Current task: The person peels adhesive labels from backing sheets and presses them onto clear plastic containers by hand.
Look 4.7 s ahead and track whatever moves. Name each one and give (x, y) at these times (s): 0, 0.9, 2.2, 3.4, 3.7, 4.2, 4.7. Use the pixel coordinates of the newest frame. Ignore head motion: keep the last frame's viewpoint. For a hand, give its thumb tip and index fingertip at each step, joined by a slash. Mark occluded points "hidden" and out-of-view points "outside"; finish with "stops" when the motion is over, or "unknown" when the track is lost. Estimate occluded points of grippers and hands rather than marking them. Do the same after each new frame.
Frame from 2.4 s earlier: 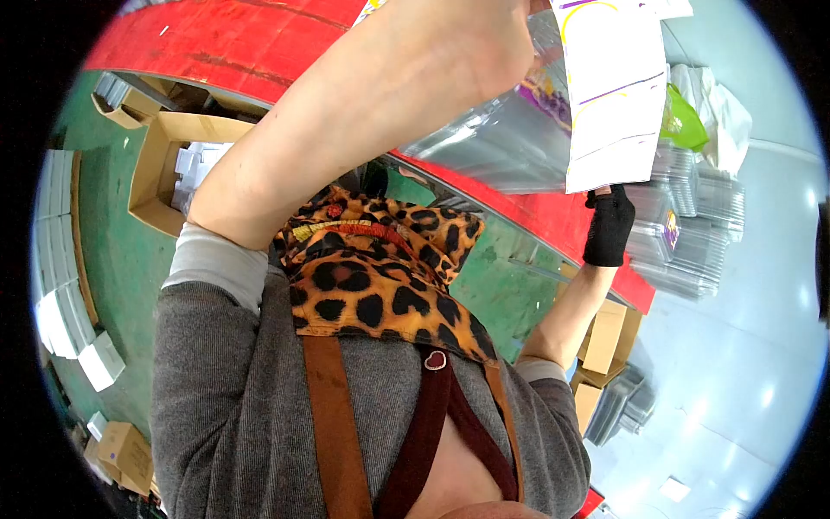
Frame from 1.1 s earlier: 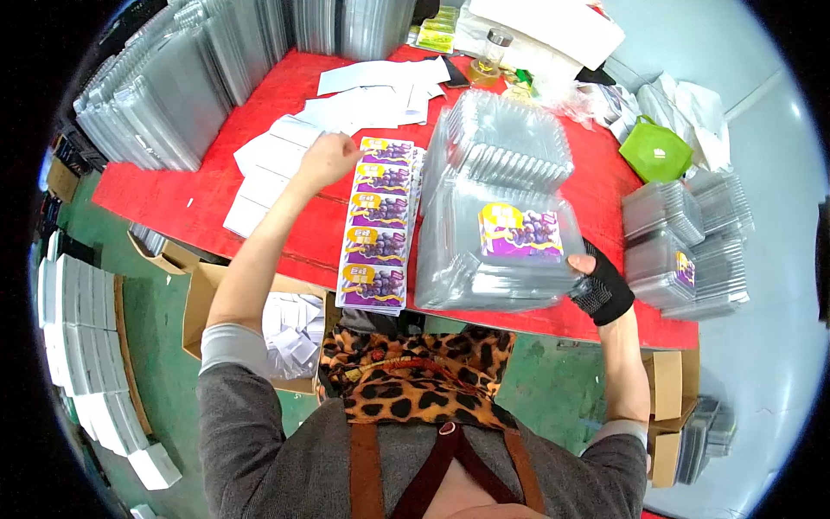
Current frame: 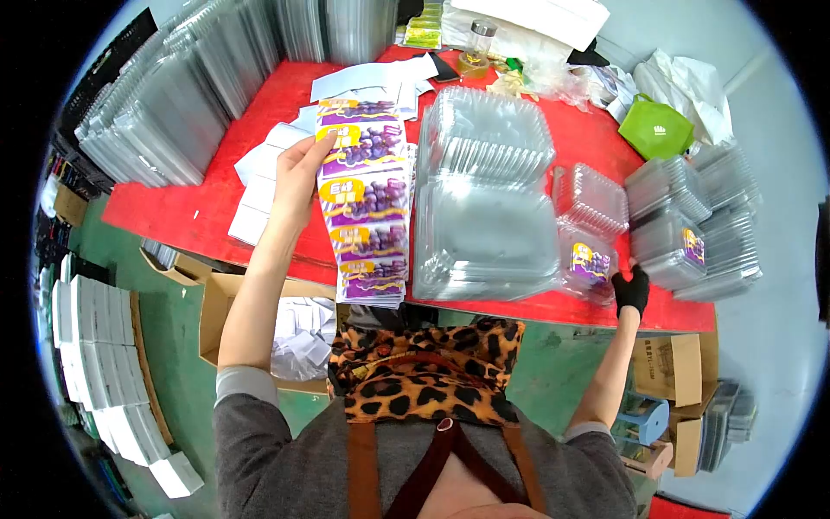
grape label backing strip: (363, 197) (435, 329) (375, 294) (397, 265) (412, 272) (403, 272) (403, 257)
nested clear clamshell containers: (486, 195) (486, 195) (486, 195) (486, 195) (486, 195) (492, 176) (498, 172)
purple grape label: (358, 112) (483, 310) (498, 228) (498, 228) (498, 228) (507, 190) hidden
purple grape label: (362, 147) hidden (375, 290) (608, 238) (610, 251) (615, 290) (506, 231)
purple grape label: (364, 197) hidden (375, 345) (401, 264) (412, 269) (377, 211) (381, 189)
purple grape label: (368, 240) hidden hidden (414, 320) (425, 326) (400, 294) (393, 272)
purple grape label: (371, 278) hidden hidden (431, 364) (434, 369) (436, 364) (422, 357)
left hand: (329, 137)/(341, 143) (395, 327)/(422, 310) (360, 349)/(368, 340) (384, 272)/(394, 263) (401, 285)/(408, 269) (347, 234)/(373, 214) (347, 203)/(382, 178)
right hand: (616, 269)/(627, 259) (525, 302)/(520, 283) (543, 250)/(560, 220) (628, 249)/(609, 241) (628, 263)/(616, 259) (623, 304)/(620, 292) (523, 263)/(516, 240)

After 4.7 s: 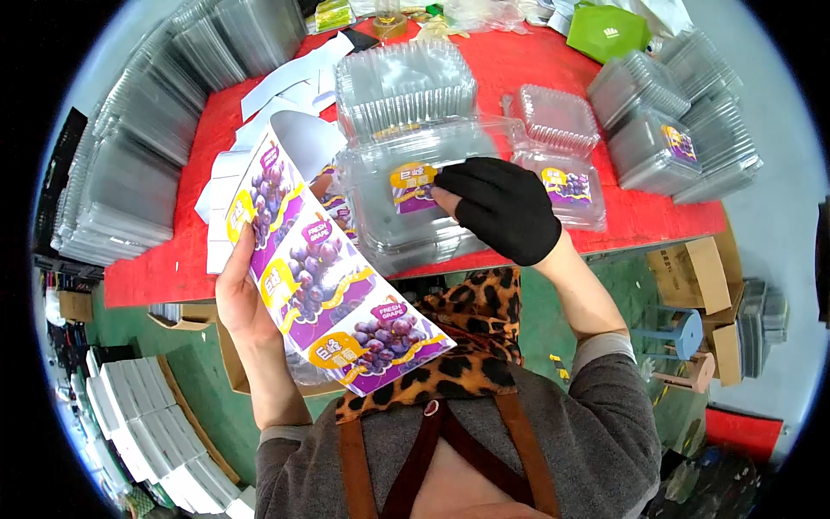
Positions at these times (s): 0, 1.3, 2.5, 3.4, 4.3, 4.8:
grape label backing strip: (311, 253) (326, 274) (350, 196) (278, 91) (290, 109) (298, 127)
purple grape label: (431, 184) (430, 164) hidden hidden hidden hidden
purple grape label: (265, 197) (288, 230) (362, 216) (453, 208) (421, 188) (432, 183)
purple grape label: (311, 270) (333, 291) hidden hidden (254, 124) (260, 144)
purple grape label: (376, 343) (392, 358) hidden (289, 81) (307, 97) (318, 114)
left hand: (245, 222)/(279, 181) (270, 259)/(300, 227) (395, 256)/(395, 233) (220, 140)/(267, 84) (233, 150)/(281, 106) (237, 161)/(285, 116)
right hand: (460, 213)/(439, 191) (538, 200)/(528, 193) (416, 249)/(400, 214) (487, 232)/(473, 221) (421, 254)/(402, 195) (523, 204)/(521, 194)

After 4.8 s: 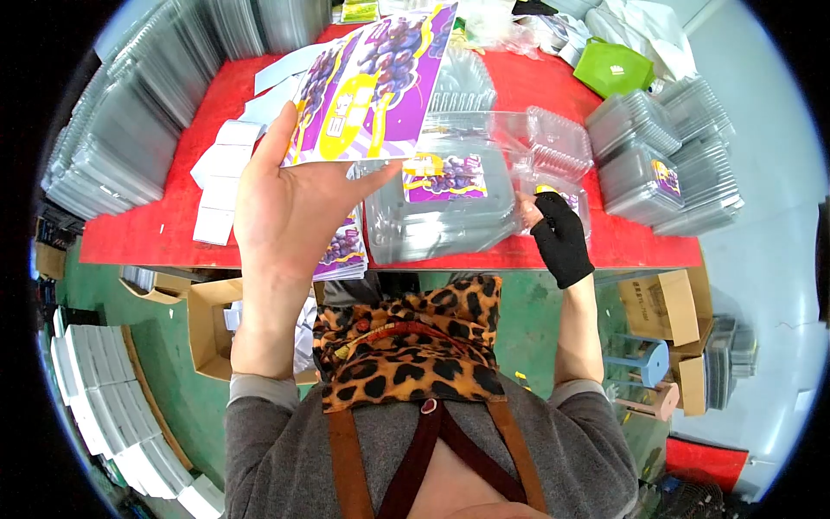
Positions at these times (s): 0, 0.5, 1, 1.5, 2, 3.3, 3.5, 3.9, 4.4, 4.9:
grape label backing strip: (357, 91) (361, 111) (344, 151) (387, 201) (362, 157) (306, 106) (310, 107) (319, 110) (322, 125) (327, 149)
nested clear clamshell containers: (447, 127) (460, 138) (464, 129) (438, 110) (418, 87) (431, 111) (432, 112) (438, 110) (449, 118) (445, 135)
purple grape label: (315, 97) (321, 112) (301, 149) (379, 180) (378, 148) (437, 178) (438, 180) (437, 185) (443, 183) (446, 155)
purple grape label: (379, 84) (392, 114) (387, 150) (441, 270) (383, 232) (326, 112) (329, 114) (337, 116) (342, 133) (341, 153)
left hand: (290, 106)/(344, 79) (291, 120)/(352, 90) (272, 183)/(312, 143) (344, 184)/(364, 153) (396, 220)/(409, 199) (279, 99)/(333, 76) (283, 100)/(334, 77) (282, 106)/(333, 84) (285, 115)/(342, 94) (288, 146)/(330, 128)
right hand: (526, 208)/(523, 200) (567, 183)/(535, 175) (568, 182)/(540, 167) (490, 247)/(489, 224) (430, 216)/(413, 158) (460, 202)/(440, 180) (459, 208)/(443, 192) (430, 246)/(418, 195) (521, 210)/(522, 203) (563, 186)/(535, 185)

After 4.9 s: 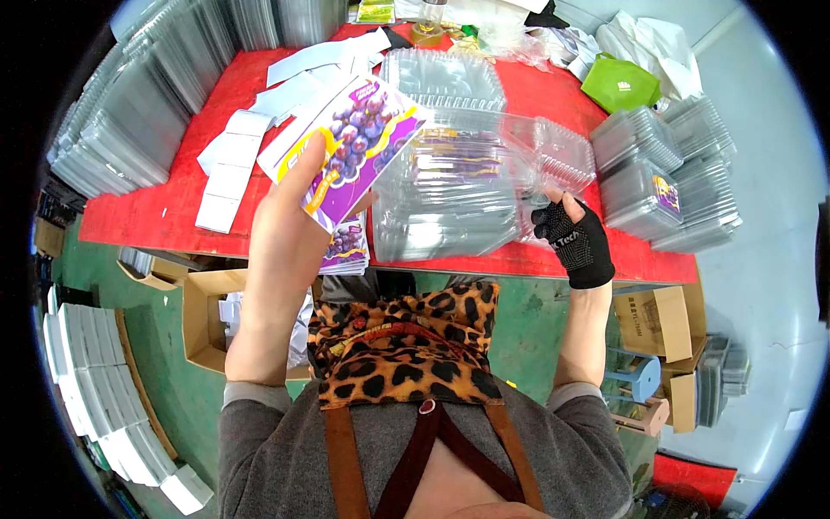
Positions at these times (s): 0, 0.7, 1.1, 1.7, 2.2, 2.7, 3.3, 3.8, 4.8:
grape label backing strip: (344, 140) (361, 175) (354, 123) (356, 129) (351, 125) (354, 129) (354, 135) (371, 181) (305, 99)
nested clear clamshell containers: (456, 136) (450, 128) (433, 113) (434, 98) (441, 96) (443, 96) (439, 94) (438, 100) (432, 125)
purple grape label: (357, 145) (398, 184) (433, 116) (416, 134) (427, 130) (437, 135) (437, 135) (455, 199) (441, 180)
left hand: (306, 134)/(347, 121) (362, 171)/(378, 158) (372, 189)/(399, 193) (385, 197)/(401, 194) (397, 201)/(406, 188) (412, 211)/(416, 196) (416, 214)/(417, 202) (411, 208)/(415, 184) (278, 110)/(340, 76)
right hand: (566, 194)/(539, 192) (531, 225)/(547, 192) (488, 165)/(457, 131) (464, 188)/(438, 156) (433, 204)/(431, 175) (470, 162)/(486, 142) (449, 206)/(454, 183) (439, 159)/(438, 152) (466, 211)/(449, 187)

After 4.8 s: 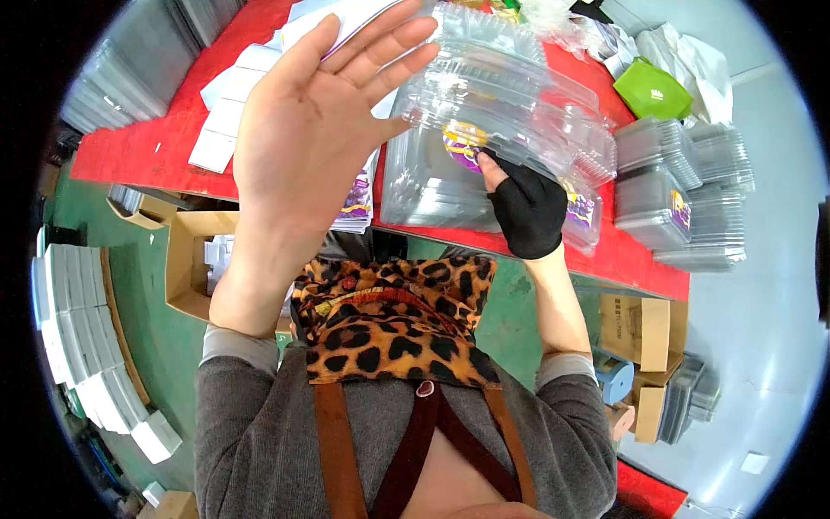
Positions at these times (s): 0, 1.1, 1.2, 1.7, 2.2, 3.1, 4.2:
grape label backing strip: (344, 23) (375, 35) (374, 33) (372, 52) (241, 95) (238, 103) (238, 103)
grape label backing strip: (357, 195) (357, 195) (357, 195) (357, 195) (357, 195) (331, 127) (357, 119)
nested clear clamshell containers: (493, 84) (505, 108) (505, 106) (502, 112) (491, 111) (485, 115) (579, 171)
purple grape label: (473, 147) (487, 152) (486, 152) (495, 127) hidden hidden hidden
purple grape label: hidden hidden hidden hidden (332, 63) (338, 60) (366, 35)
purple grape label: hidden hidden hidden hidden (331, 88) (341, 86) (362, 90)
left hand: (308, 31)/(393, 6) (340, 45)/(421, 38) (342, 48)/(419, 43) (347, 61)/(419, 66) (212, 40)/(230, 41) (342, 81)/(322, 69) (341, 77)/(353, 78)
right hand: (494, 185)/(482, 156) (554, 197)/(552, 206) (553, 202)/(553, 210) (586, 185)/(565, 188) (615, 139)/(558, 136) (547, 169)/(542, 139) (614, 210)/(607, 211)

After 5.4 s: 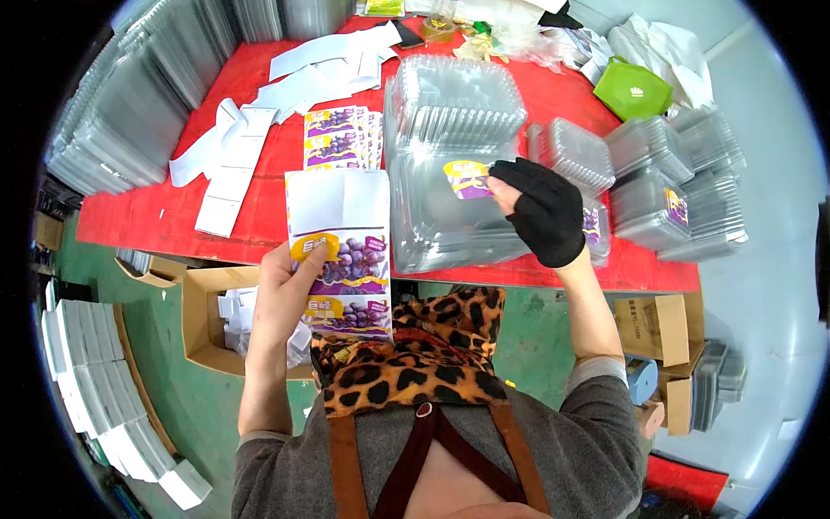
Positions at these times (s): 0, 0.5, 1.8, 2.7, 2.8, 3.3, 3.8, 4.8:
grape label backing strip: (340, 253) (380, 329) (389, 277) (395, 248) (386, 243) (344, 243) (348, 251) (366, 269)
nested clear clamshell containers: (456, 162) (456, 162) (456, 162) (456, 162) (456, 162) (465, 132) (466, 135) (462, 152)
purple grape label: (340, 262) (379, 349) (576, 192) (556, 206) (573, 197) (502, 213) (473, 199) (484, 170)
left hand: (323, 246)/(335, 245) (348, 321)/(362, 317) (375, 271)/(388, 250) (402, 263)/(405, 249) (388, 258)/(381, 236) (298, 173)/(327, 151) (310, 183)/(333, 150) (342, 235)/(369, 221)
right hand: (500, 196)/(493, 180) (456, 268)/(444, 209) (590, 201)/(577, 198) (574, 212)/(552, 214) (593, 204)/(564, 197) (524, 239)/(516, 218) (478, 247)/(471, 206) (579, 217)/(564, 204)

